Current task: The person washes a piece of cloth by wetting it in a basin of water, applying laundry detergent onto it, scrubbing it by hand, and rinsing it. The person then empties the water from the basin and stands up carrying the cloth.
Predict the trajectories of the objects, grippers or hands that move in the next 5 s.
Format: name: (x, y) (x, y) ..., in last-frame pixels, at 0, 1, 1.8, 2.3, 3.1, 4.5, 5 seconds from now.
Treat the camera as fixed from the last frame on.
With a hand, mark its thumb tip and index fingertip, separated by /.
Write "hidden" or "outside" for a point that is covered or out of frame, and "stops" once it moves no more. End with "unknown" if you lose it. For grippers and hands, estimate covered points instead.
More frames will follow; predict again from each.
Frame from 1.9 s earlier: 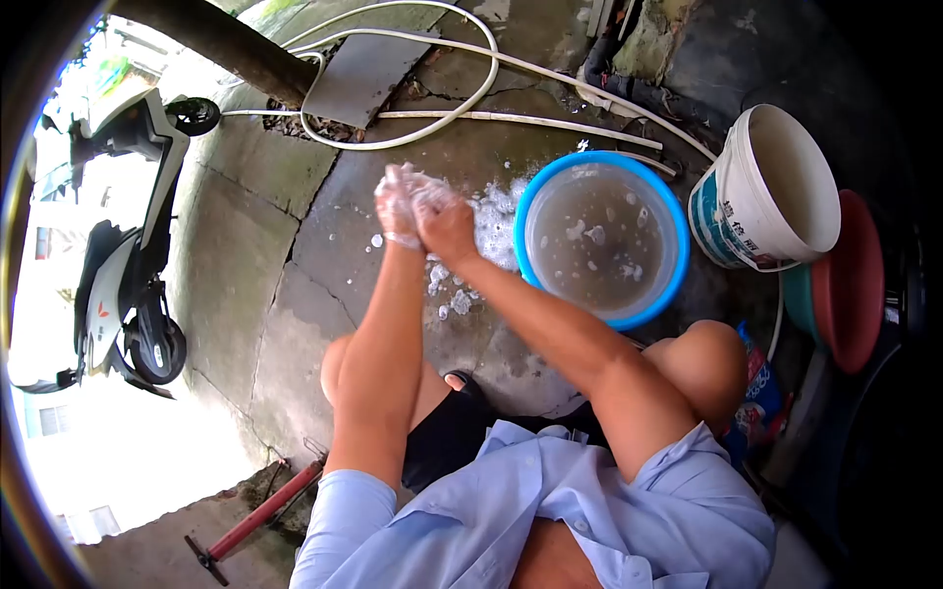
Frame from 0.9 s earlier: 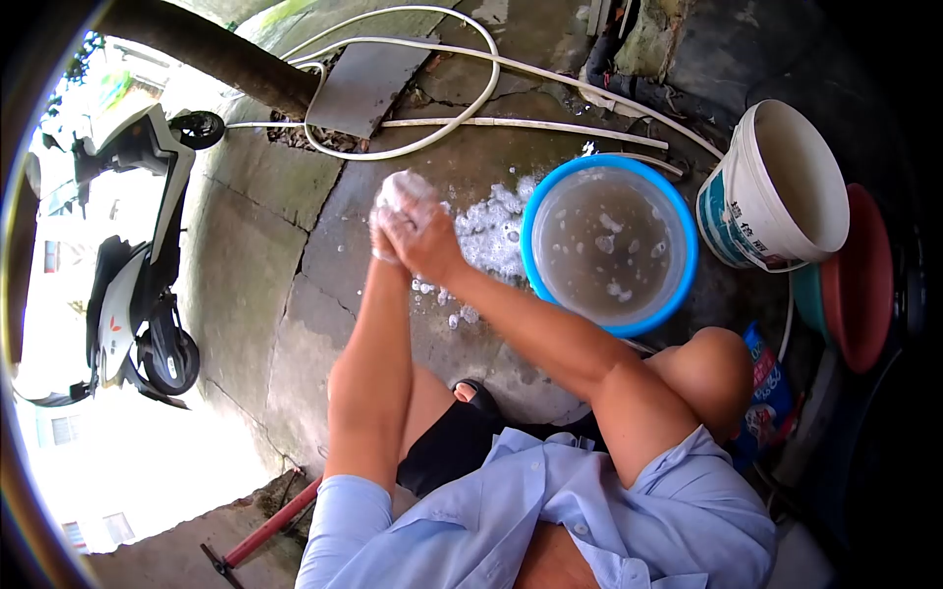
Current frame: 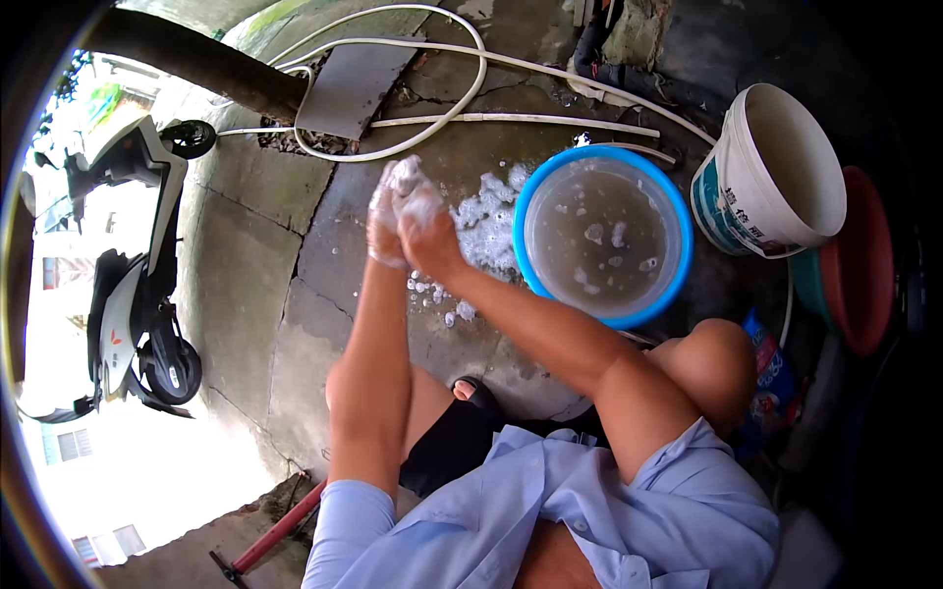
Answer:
pinkish-beige cloth: (410, 188) (428, 201) (413, 189) (432, 198) (450, 224) (451, 206) (467, 204)
left hand: (396, 174)/(409, 169) (416, 189)/(433, 179) (399, 183)/(412, 183) (425, 183)/(439, 170) (433, 198)/(454, 195) (467, 221)/(466, 211) (470, 209)/(470, 196)
right hand: (403, 209)/(406, 188) (416, 183)/(418, 178) (407, 189)/(413, 167) (427, 168)/(429, 158) (633, 199)/(630, 199) (559, 169)/(552, 176) (522, 137)/(516, 153)

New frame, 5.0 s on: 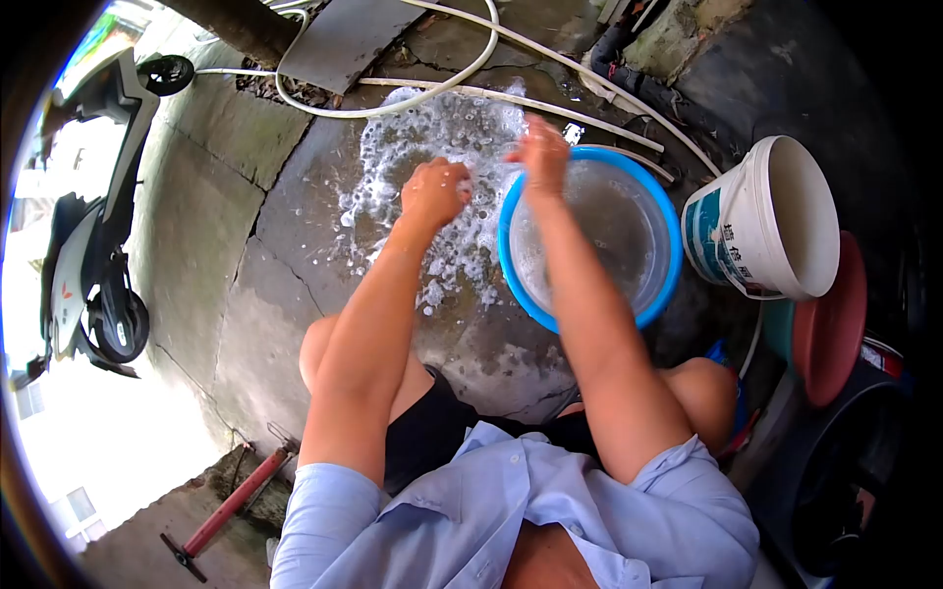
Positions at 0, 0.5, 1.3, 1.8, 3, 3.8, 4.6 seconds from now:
pinkish-beige cloth: (458, 187) (441, 183) (421, 174) (386, 180) stops
left hand: (461, 193)/(463, 179) (429, 153)/(445, 157) (397, 147)/(430, 151) (378, 148)/(403, 159) (365, 158)/(395, 151) (369, 161)/(397, 147) (386, 161)/(406, 151)
right hand: (538, 129)/(527, 144) (553, 149)/(553, 163) (416, 177)/(422, 167) (386, 186)/(389, 164) (385, 187)/(386, 162) (374, 182)/(379, 168) (380, 182)/(380, 170)

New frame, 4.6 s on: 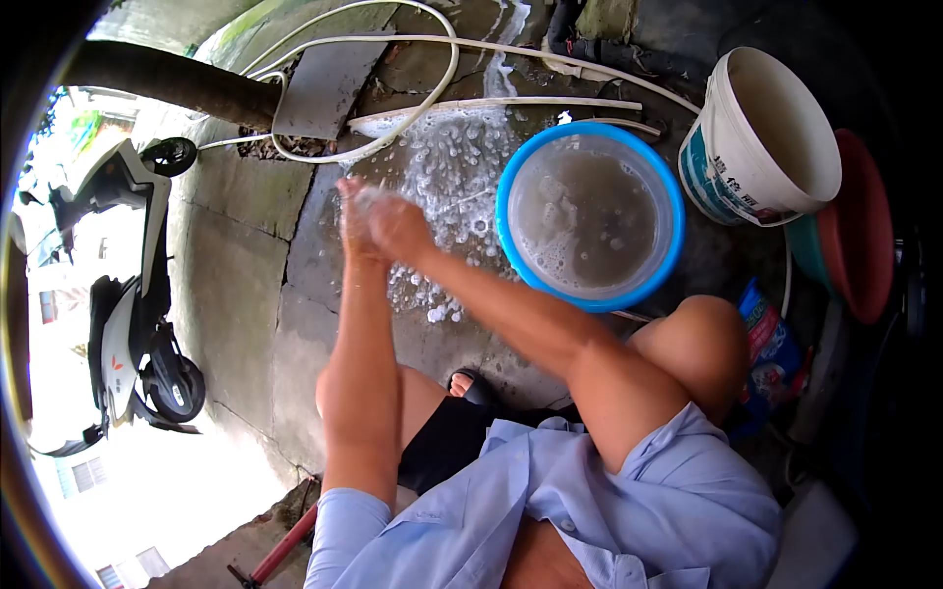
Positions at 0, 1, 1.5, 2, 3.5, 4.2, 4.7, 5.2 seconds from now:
pinkish-beige cloth: (371, 202) (379, 195) (415, 216) (411, 214) (379, 189) (359, 222) (370, 205) (395, 208)
left hand: (367, 185)/(384, 173) (373, 183)/(395, 187) (381, 198)/(409, 192) (377, 187)/(408, 186) (364, 196)/(388, 187) (339, 198)/(355, 203) (357, 193)/(382, 185) (379, 192)/(401, 181)
right hand: (368, 204)/(368, 195) (364, 197)/(376, 174) (386, 168)/(387, 157) (394, 174)/(400, 163) (367, 191)/(374, 170) (348, 222)/(349, 203) (364, 203)/(367, 190) (377, 177)/(379, 162)

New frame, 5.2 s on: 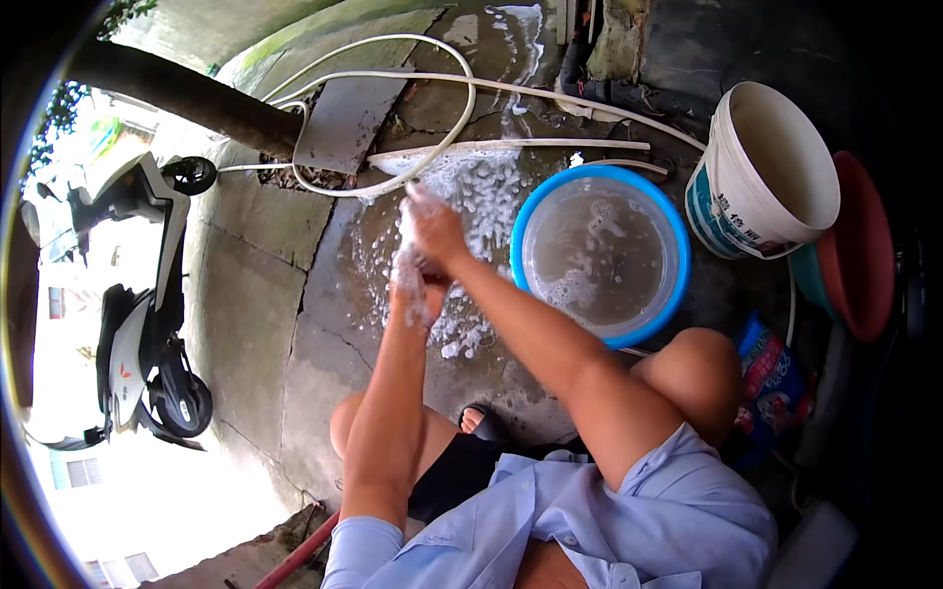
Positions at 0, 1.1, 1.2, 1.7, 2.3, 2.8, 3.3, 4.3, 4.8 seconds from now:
pinkish-beige cloth: (417, 247) (384, 244) (413, 226) (441, 235) (394, 243) (397, 229) (395, 229) (540, 230) (596, 261)
left hand: (402, 231)/(423, 222) (371, 227)/(389, 228) (396, 231)/(413, 220) (423, 232)/(437, 226) (374, 217)/(383, 208) (400, 212)/(399, 213) (362, 207)/(382, 215) (510, 207)/(528, 212) (581, 296)/(574, 273)
right hand: (400, 216)/(402, 202) (385, 249)/(376, 234) (403, 224)/(396, 209) (426, 209)/(421, 201) (392, 241)/(389, 228) (408, 215)/(396, 220) (400, 217)/(406, 218) (556, 191)/(569, 195) (606, 273)/(607, 246)

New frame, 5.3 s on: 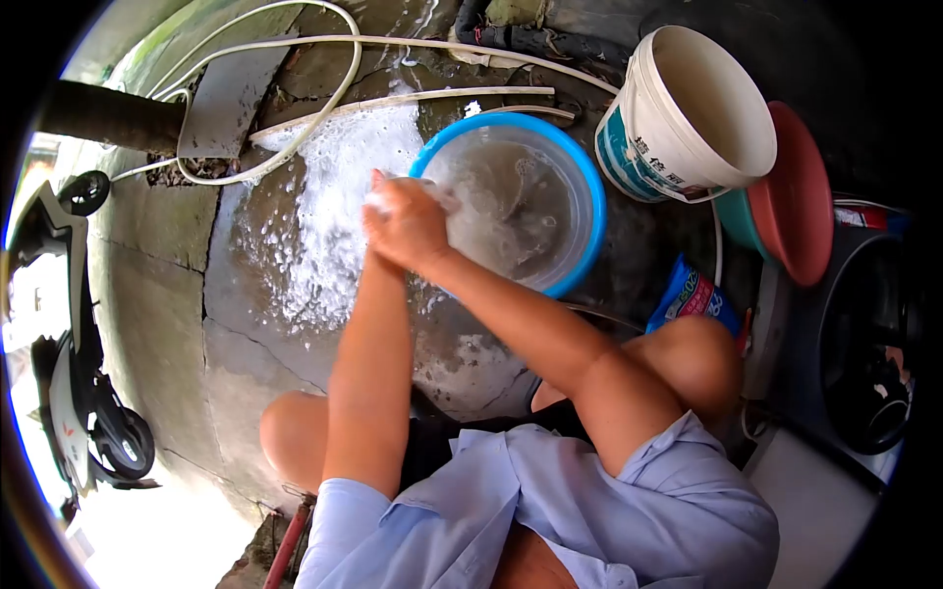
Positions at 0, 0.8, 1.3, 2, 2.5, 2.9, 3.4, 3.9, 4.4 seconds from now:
pinkish-beige cloth: (430, 197) (254, 243) (258, 242) (267, 237) (272, 225) (262, 229) (352, 213) (440, 167) (319, 178)
left hand: (378, 193)/(394, 183) (297, 210)/(298, 197) (299, 233)/(287, 213) (250, 217)/(278, 212) (257, 219)/(284, 209) (267, 219)/(296, 211) (299, 206)/(334, 194) (338, 155)/(384, 152) (256, 166)/(263, 152)
right hand: (369, 210)/(386, 193) (251, 255)/(247, 227) (261, 231)/(265, 206) (259, 239)/(263, 219) (254, 251)/(255, 217) (269, 238)/(265, 216) (342, 159)/(349, 163) (477, 92)/(470, 104) (352, 176)/(368, 141)

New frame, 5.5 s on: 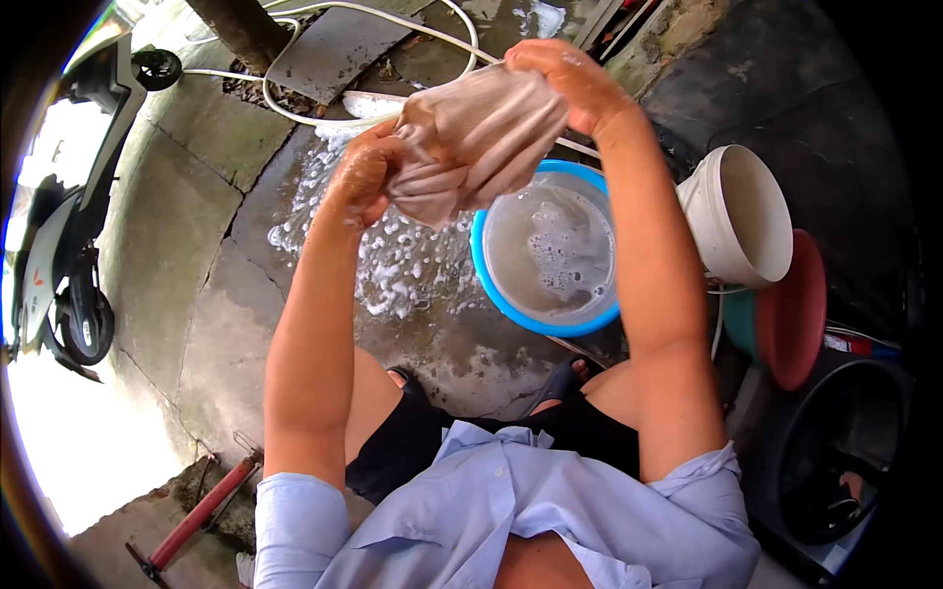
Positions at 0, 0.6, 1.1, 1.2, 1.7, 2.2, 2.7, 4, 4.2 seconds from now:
pinkish-beige cloth: (471, 143) (552, 172) (565, 238) (563, 242) (525, 269) (533, 227) (544, 242) (528, 255) (510, 235)
left hand: (412, 148)/(431, 118) (534, 130)/(545, 142) (539, 224)/(508, 221) (547, 227)/(514, 216) (510, 213)/(534, 234) (532, 214)/(545, 221) (534, 234)/(518, 231) (521, 232)/(510, 241) (512, 212)/(528, 220)
right hand: (507, 64)/(502, 66) (594, 129)/(598, 128) (585, 215)/(589, 191) (576, 224)/(589, 199) (518, 225)/(526, 233) (539, 215)/(544, 220) (535, 245)/(546, 238) (526, 245)/(534, 251) (503, 222)/(509, 232)

